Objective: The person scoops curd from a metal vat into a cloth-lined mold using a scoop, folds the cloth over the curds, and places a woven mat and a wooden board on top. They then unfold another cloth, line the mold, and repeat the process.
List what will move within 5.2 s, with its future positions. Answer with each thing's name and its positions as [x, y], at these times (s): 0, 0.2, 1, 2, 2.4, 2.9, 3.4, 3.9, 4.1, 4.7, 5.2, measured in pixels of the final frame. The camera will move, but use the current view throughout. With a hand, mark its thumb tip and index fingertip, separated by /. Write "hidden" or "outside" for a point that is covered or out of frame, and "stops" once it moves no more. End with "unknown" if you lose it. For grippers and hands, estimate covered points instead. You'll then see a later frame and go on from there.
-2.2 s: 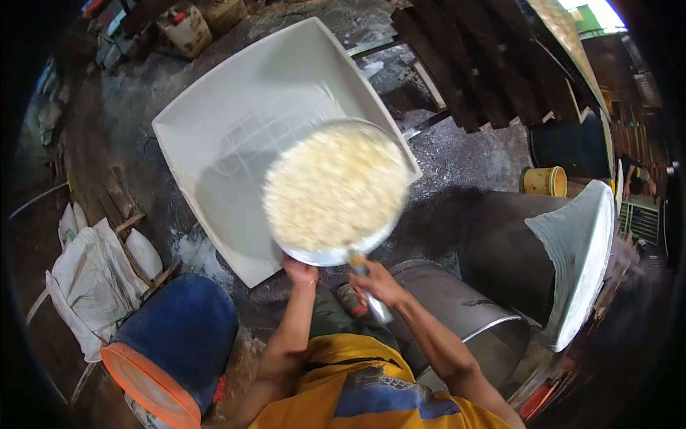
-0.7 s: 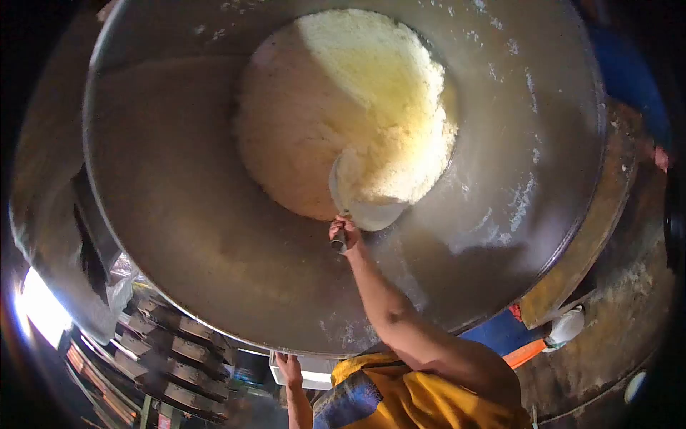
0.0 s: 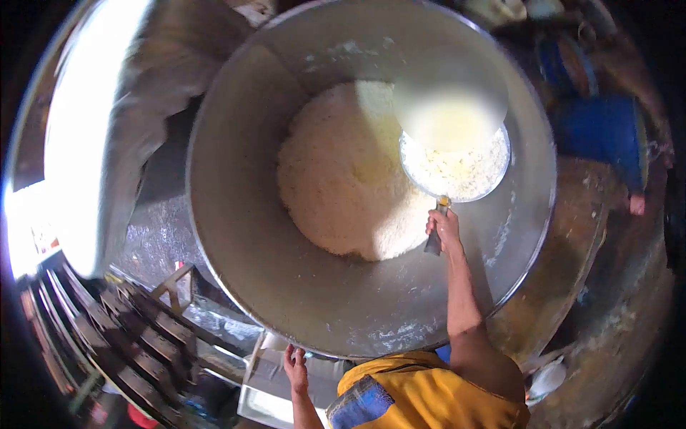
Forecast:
large metal scoop with handle: [454, 161] [417, 159] [285, 409] [328, 224] [406, 230] [446, 161] [361, 148] [264, 407] [293, 403] outside [410, 211]
left hand: [299, 351]/[293, 345] [305, 359]/[300, 352] [319, 404]/[314, 397] [306, 379]/[305, 378] [298, 359]/[285, 355] [303, 350]/[293, 346] [325, 368]/[317, 363] [324, 400]/[323, 387] [327, 393]/[324, 390] [327, 396]/[330, 381] [292, 342]/[288, 331]
right hand: [430, 212]/[433, 214] [420, 248]/[424, 248] [305, 421]/[307, 421] [302, 269]/[307, 276] [381, 234]/[381, 237] [425, 201]/[428, 203] [395, 251]/[399, 252] [308, 415]/[308, 413] [318, 409]/[320, 409] outside [372, 220]/[369, 221]

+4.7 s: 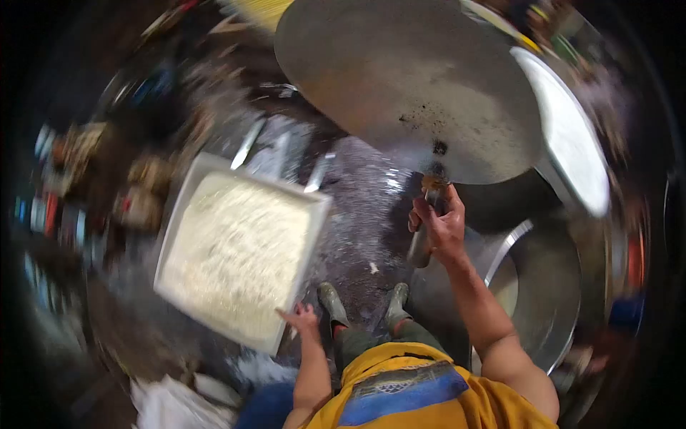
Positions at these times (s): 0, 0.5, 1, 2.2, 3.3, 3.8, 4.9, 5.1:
large metal scoop with handle: [413, 94] [488, 314] [490, 334] [519, 237] [353, 100] [513, 324] [537, 284] [555, 270]
left hand: [277, 310]/[285, 306] [467, 265]/[455, 259] [500, 274]/[489, 264] [434, 295]/[417, 276] [281, 317]/[289, 312] [486, 275]/[477, 264] [502, 284]/[501, 267] [506, 282]/[501, 266]
right hand: [416, 205]/[422, 194] [481, 294]/[481, 293] [480, 322]/[481, 321] [519, 303]/[519, 305] [383, 214]/[389, 199] [500, 312]/[499, 312] [522, 307]/[522, 309] [546, 308]/[547, 311]

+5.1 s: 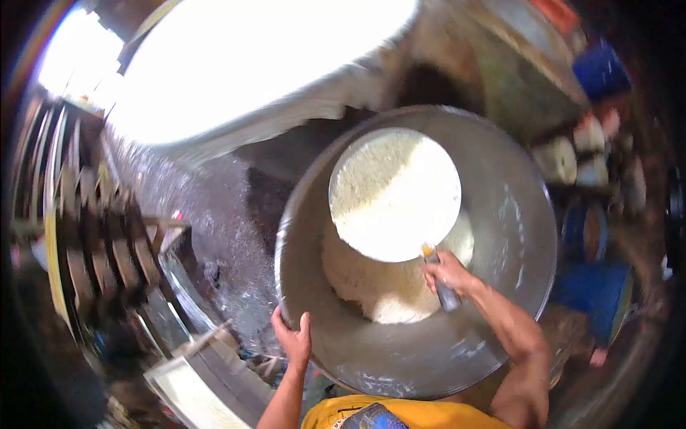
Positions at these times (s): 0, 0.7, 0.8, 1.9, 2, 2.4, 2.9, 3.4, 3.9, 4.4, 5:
large metal scoop with handle: [396, 198] [196, 401] [212, 401] [463, 280] [478, 283] [452, 222] [388, 229] [420, 282] [211, 409] [196, 424] [132, 335]
left hand: [304, 316]/[282, 306] [243, 415]/[249, 404] [256, 411]/[257, 402] [282, 354]/[274, 338] [316, 342]/[297, 323] [320, 326]/[290, 321] [325, 327]/[298, 319] [319, 331]/[296, 319] [227, 410]/[236, 403] [252, 420]/[247, 414] [224, 406]/[239, 397]
right hand: [424, 267]/[429, 272] outside outside [420, 313]/[419, 316] [437, 297]/[437, 298] [426, 247]/[429, 245] [388, 275]/[390, 277] [455, 346]/[460, 352] outside outside [211, 416]/[212, 408]

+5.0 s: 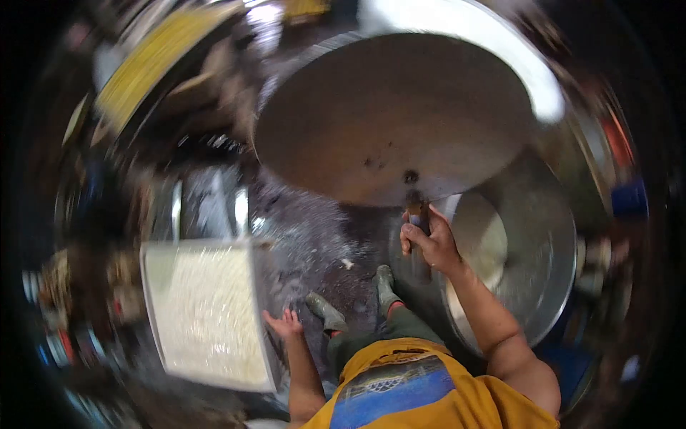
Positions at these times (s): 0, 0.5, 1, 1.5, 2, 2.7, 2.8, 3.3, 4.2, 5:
large metal scoop with handle: [397, 123] [503, 219] [428, 229] [446, 273] [510, 239] [245, 314] [230, 329] [157, 290] [490, 276] [509, 190]
left hand: [266, 312]/[276, 311] [458, 226]/[446, 215] [450, 225]/[436, 215] [457, 225]/[445, 215] [429, 230]/[416, 223] [276, 352]/[278, 341] [280, 351]/[283, 341] [270, 353]/[276, 347] [469, 215]/[453, 207] [460, 212]/[448, 207]
right hand: [407, 229]/[409, 221] [484, 237]/[484, 240] [444, 254]/[441, 252] [466, 301]/[463, 302] [531, 291]/[530, 291] [279, 359]/[284, 358] [265, 363]/[269, 363] [213, 311]/[215, 298] [468, 281]/[467, 284] [513, 235]/[516, 237]

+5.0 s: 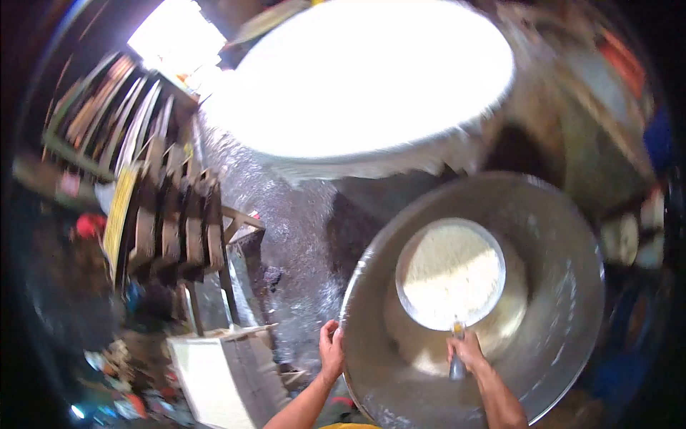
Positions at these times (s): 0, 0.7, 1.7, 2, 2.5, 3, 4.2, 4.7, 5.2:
large metal scoop with handle: [450, 277] [265, 347] [179, 236] [460, 241] [428, 342] [520, 313] [242, 379] [175, 325] [336, 254]
left hand: [339, 330]/[332, 323] [239, 428]/outside [245, 427]/[252, 426] [258, 407]/[252, 409] [309, 343]/[301, 327] [306, 360]/[298, 347] outside outside outside
right hand: [449, 341]/[450, 345] [249, 414]/[252, 414] [170, 364]/[173, 356] [370, 316]/[373, 322] [426, 334]/[425, 337] [493, 333]/[493, 337] [230, 407]/[230, 407] [171, 372]/[165, 367] [321, 310]/[319, 304]

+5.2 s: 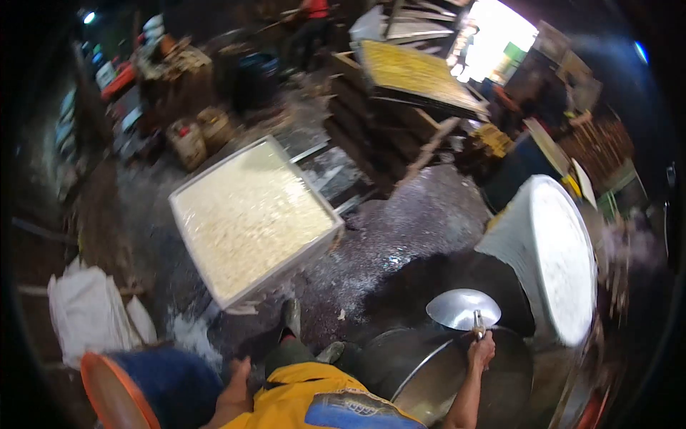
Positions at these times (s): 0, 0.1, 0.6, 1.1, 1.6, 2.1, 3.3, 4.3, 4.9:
large metal scoop with handle: [464, 311] [472, 317] [469, 328] [471, 331] [471, 331] [471, 331] [471, 331] hidden hidden
white mold-lining cloth: [254, 221] [254, 221] [254, 221] [260, 231] [256, 232] [224, 216] [248, 221] [233, 194] [252, 223]
left hand: [249, 357]/[238, 358] [251, 366]/[240, 365] [272, 313]/[267, 316] [279, 294]/[283, 286] [246, 329]/[248, 322] [167, 349]/[174, 347] [171, 205]/[178, 208] [135, 183]/[136, 186] [158, 252]/[160, 255]
right hand: [480, 339]/[485, 337] [486, 344]/[491, 341] [491, 331]/[494, 326] [313, 311]/[312, 312] [400, 238]/[394, 240] [419, 188]/[419, 182] [279, 141]/[282, 146] [275, 91]/[280, 93] [314, 139]/[314, 135]

